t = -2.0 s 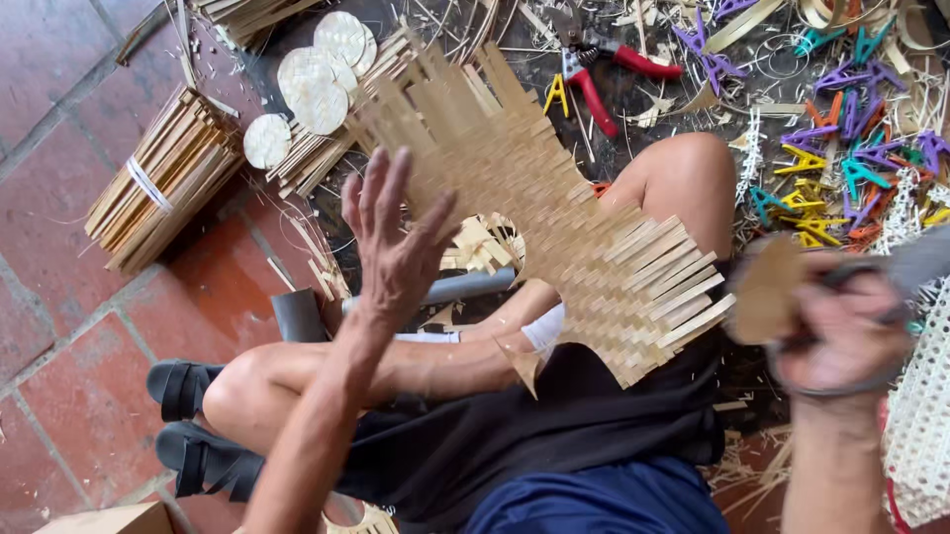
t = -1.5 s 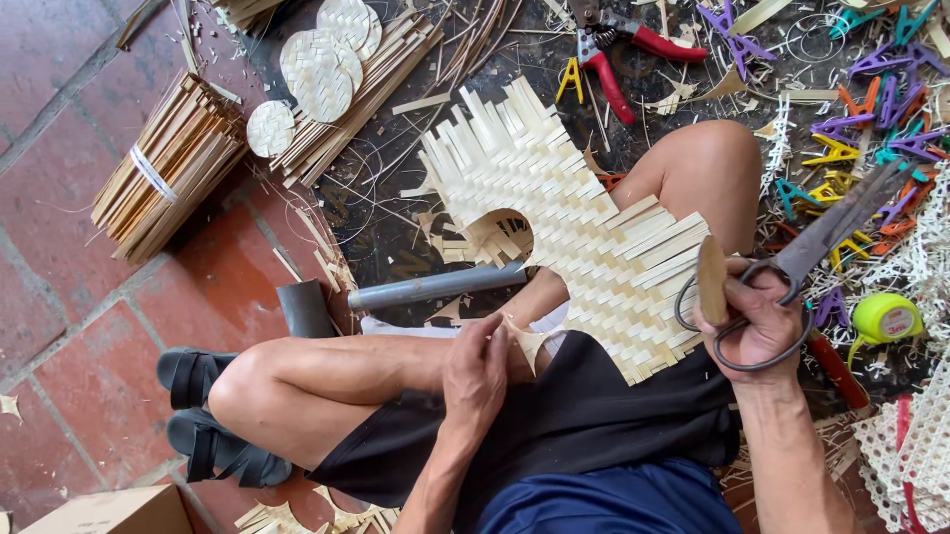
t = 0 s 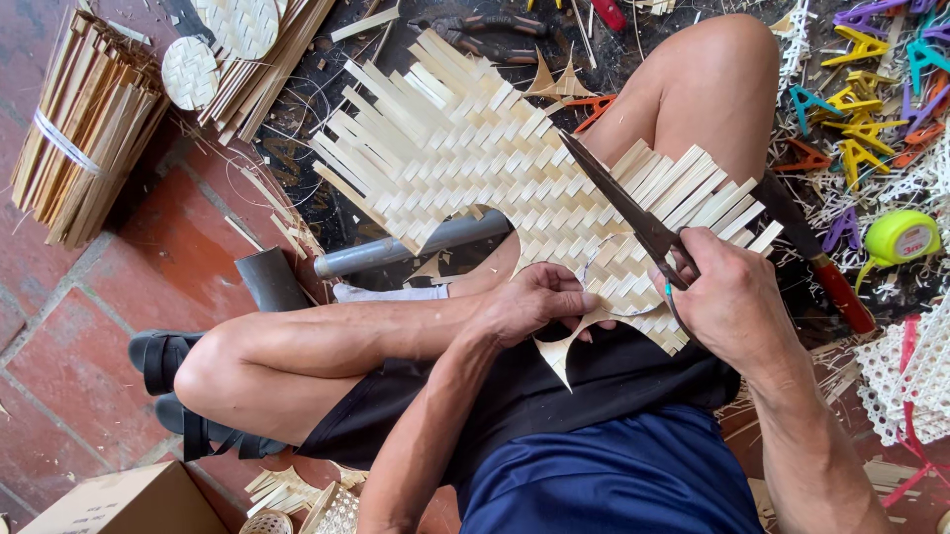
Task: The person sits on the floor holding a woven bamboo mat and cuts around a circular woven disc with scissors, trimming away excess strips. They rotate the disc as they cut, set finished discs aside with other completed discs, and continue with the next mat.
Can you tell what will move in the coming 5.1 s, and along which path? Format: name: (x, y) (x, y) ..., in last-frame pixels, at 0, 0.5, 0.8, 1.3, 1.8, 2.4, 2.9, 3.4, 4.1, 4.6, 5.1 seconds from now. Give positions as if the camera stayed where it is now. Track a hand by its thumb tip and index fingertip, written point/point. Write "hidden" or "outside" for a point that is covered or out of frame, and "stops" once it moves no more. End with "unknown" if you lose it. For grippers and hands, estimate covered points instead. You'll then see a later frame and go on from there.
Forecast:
woven bamboo mat: (527, 193) (556, 177) (570, 183) (482, 203) (390, 280) (378, 316) (347, 305) (362, 343) (259, 260) (254, 278) (265, 283)
large metal scissors: (653, 237) (682, 230) (694, 241) (888, 310) (616, 348) (860, 376) (726, 278) (700, 330) (721, 282) (685, 283) (684, 311)
round woven bamboo disc: (620, 276) (649, 269) (663, 275) (583, 220) (492, 256) (491, 301) (533, 329) (535, 330) (521, 282) (497, 319) (495, 331)
left hand: (594, 296)/(607, 301) (624, 288)/(635, 290) (650, 283)/(652, 293) (562, 252)/(566, 252) (475, 303)/(486, 300) (494, 341)/(494, 337) (457, 345)/(467, 340) (445, 367)/(472, 336) (467, 323)/(487, 305) (444, 371)/(469, 302) (445, 354)/(483, 300)
right hand: (655, 268)/(681, 256) (695, 269)/(716, 247) (712, 271)/(735, 259) (820, 293)/(810, 275) (610, 427)/(576, 324) (672, 321)/(704, 307) (592, 331)/(619, 296) (591, 330)/(647, 327) (569, 307)/(612, 271) (547, 329)/(582, 292) (562, 347)/(611, 322)

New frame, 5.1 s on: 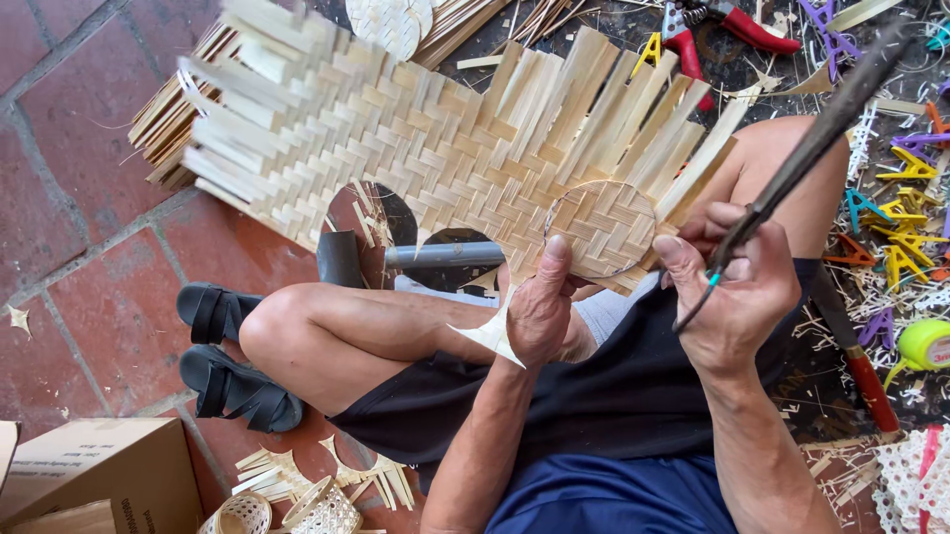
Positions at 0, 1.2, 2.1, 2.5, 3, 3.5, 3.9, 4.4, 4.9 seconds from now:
woven bamboo mat: (445, 156) (513, 167) (496, 211) (495, 210) (487, 214) (466, 227) (416, 249) (443, 251) (447, 244)
large metal scissors: (760, 211) (836, 217) (755, 214) (752, 213) (749, 219) (724, 222) (729, 220) (650, 206) (653, 214)
round woven bamboo disc: (601, 228) (662, 237) (629, 252) (624, 253) (621, 254) (600, 262) (584, 242) (573, 256) (573, 251)
left hand: (558, 241)/(586, 218) (510, 271)/(559, 242) (572, 279)/(598, 272) (568, 272)/(605, 278) (564, 280)/(607, 282) (564, 277)/(580, 285) (559, 260)/(574, 280) (540, 273)/(575, 276) (526, 262)/(593, 264)
right hand: (658, 237)/(699, 223) (714, 247)/(738, 223) (683, 253)/(727, 232) (676, 255)/(732, 234) (668, 256)/(727, 237) (648, 271)/(709, 237) (661, 239)/(709, 227) (604, 249)/(642, 241) (602, 256)/(646, 239)

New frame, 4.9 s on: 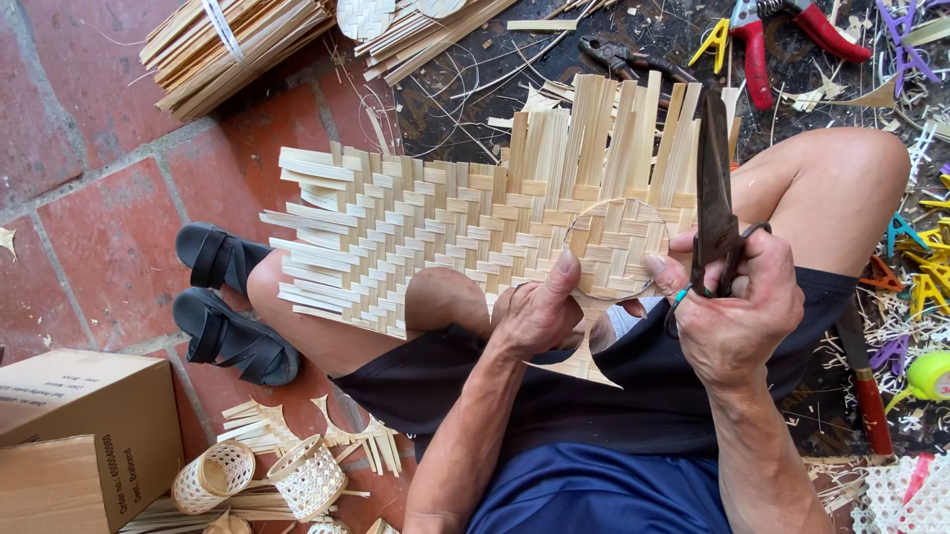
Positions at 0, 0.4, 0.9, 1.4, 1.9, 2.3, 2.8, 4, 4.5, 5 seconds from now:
woven bamboo mat: (487, 225) (483, 225) (475, 216) (462, 223) (453, 225) (402, 239) (481, 242) (419, 257) (450, 255) (480, 273)
large metal scissors: (715, 223) (690, 237) (670, 220) (637, 226) (621, 240) (780, 272) (773, 236) (727, 263) (649, 279) (636, 296)
round woven bamboo disc: (619, 249) (614, 249) (606, 235) (583, 243) (571, 253) (533, 208) (589, 224) (503, 202) (565, 218) (585, 233)
left hand: (568, 254)/(633, 265) (565, 263)/(632, 247) (552, 237)/(620, 233) (533, 247)/(599, 249) (571, 255)/(610, 274) (529, 221)/(544, 209) (577, 243)/(601, 234) (499, 214)/(529, 213) (567, 234)/(588, 222) (588, 251)/(582, 221)
right hand: (651, 259)/(703, 248) (639, 267)/(712, 239) (628, 249)/(693, 222) (598, 254)/(664, 221) (592, 258)/(653, 230) (712, 279)/(728, 245) (631, 271)/(657, 244) (671, 309)/(654, 247) (655, 356)/(599, 285) (629, 352)/(606, 313)

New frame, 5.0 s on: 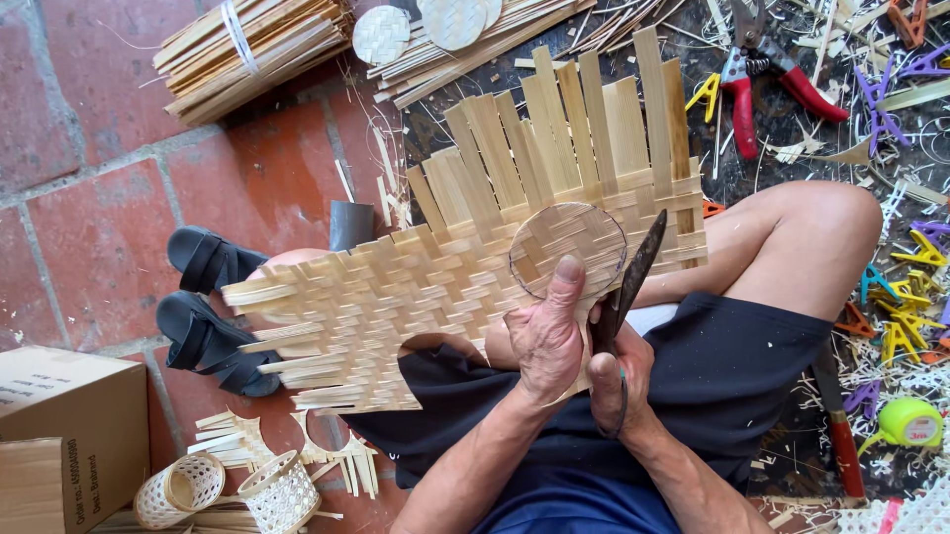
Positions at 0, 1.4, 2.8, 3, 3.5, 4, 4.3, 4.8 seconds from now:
woven bamboo mat: (468, 282) (444, 265) (418, 222) (415, 218) (416, 213) (393, 202) (415, 201) (414, 180)
large metal scissors: (612, 314) (617, 316) (615, 294) (618, 295) (623, 295) stops
round woven bamboo disc: (567, 251) (566, 270) (557, 261) (561, 264) (563, 267) (557, 269) (559, 277) (560, 285)
left hand: (569, 266)/(565, 240) (565, 283)/(564, 263) (553, 272)/(562, 267) (556, 275)/(564, 269) (558, 279)/(568, 276) (556, 280)/(563, 276) (555, 283)/(571, 290) (553, 294)/(566, 288)
right hand: (602, 364)/(584, 330) (599, 358)/(578, 352) (595, 339)/(580, 327) (600, 337)/(587, 327) (610, 336)/(592, 324) (656, 342)/(590, 321) (639, 347)/(606, 334) (610, 346)/(603, 325)

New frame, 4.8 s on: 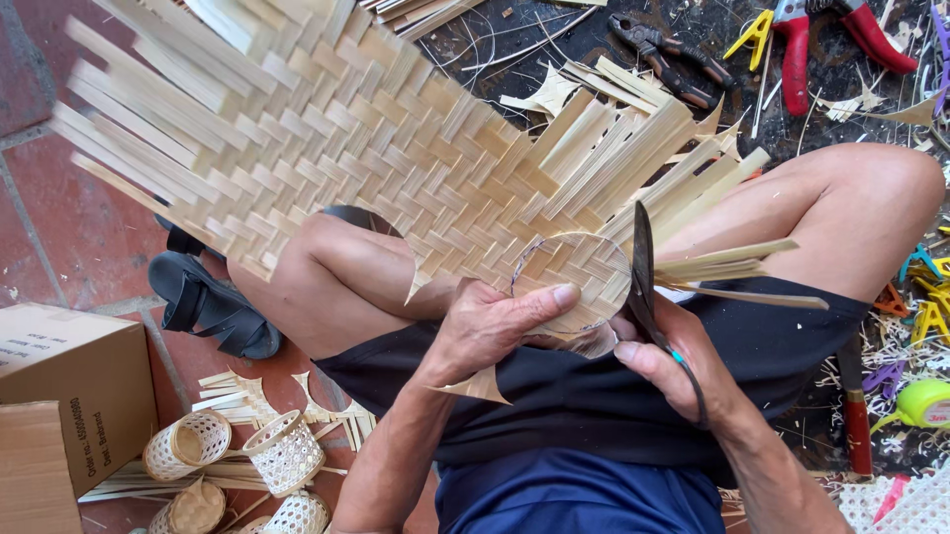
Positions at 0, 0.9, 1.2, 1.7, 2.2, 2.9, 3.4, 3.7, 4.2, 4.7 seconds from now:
woven bamboo mat: (401, 156) (407, 159) (420, 157) (432, 136) (464, 123) (515, 118) (324, 28) (493, 41) (740, 15) (745, 34)
large metal scissors: (643, 300) (643, 316) (647, 321) (646, 323) (638, 315) (634, 330) (805, 336) (668, 246) (787, 221) (739, 245)
round woven bamboo disc: (572, 283) (566, 317) (567, 330) (562, 335) (557, 339) (551, 357) (452, 231) (544, 294) (614, 219) (576, 210)
left hand: (563, 295)/(579, 284) (559, 328)/(572, 312) (561, 341)/(561, 344) (554, 345)/(567, 333) (554, 351)/(563, 344) (552, 365)/(520, 378) (451, 241)/(450, 238) (538, 306)/(530, 300) (387, 152)/(414, 150) (582, 232)/(601, 225)
right hand: (625, 351)/(618, 322) (651, 375)/(632, 327) (656, 381)/(644, 345) (667, 375)/(644, 326) (668, 361)/(635, 313) (663, 373)/(632, 328) (764, 364)/(752, 339) (594, 300)/(609, 271) (656, 235)/(692, 213) (615, 236)/(647, 223)

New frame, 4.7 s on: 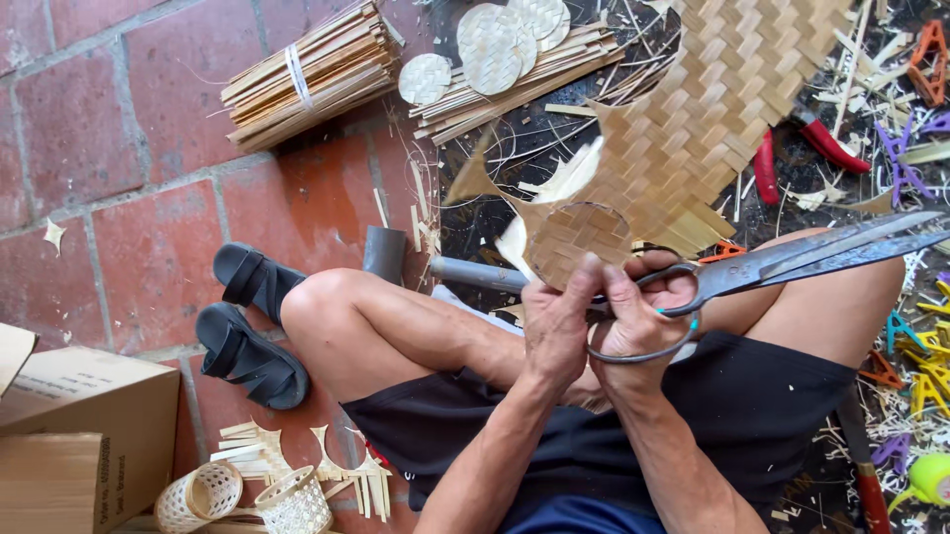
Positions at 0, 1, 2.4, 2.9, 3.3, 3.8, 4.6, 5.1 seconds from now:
woven bamboo mat: (712, 104) (717, 133) (753, 216) (757, 235) (722, 233) (734, 274) (752, 319) (747, 298)
large metal scissors: (727, 277) (612, 327) (620, 313) (615, 313) (600, 323) (612, 321) (634, 332) (644, 346)
round woven bamboo disc: (580, 246) (545, 246) (557, 274) (554, 270) (547, 284) (548, 290) (567, 304) (574, 325)
left hand: (586, 263)/(603, 259) (551, 263)/(557, 247) (563, 294)/(575, 280) (561, 286)/(573, 269) (557, 297)/(559, 278) (549, 306)/(565, 314) (565, 318)/(577, 315) (569, 338)/(585, 338)
right hand: (616, 270)/(644, 260) (597, 377)/(578, 344) (606, 383)/(587, 351) (600, 380)/(584, 359) (603, 383)/(564, 360) (607, 390)/(579, 352) (632, 405)/(607, 373) (649, 417)/(626, 383)

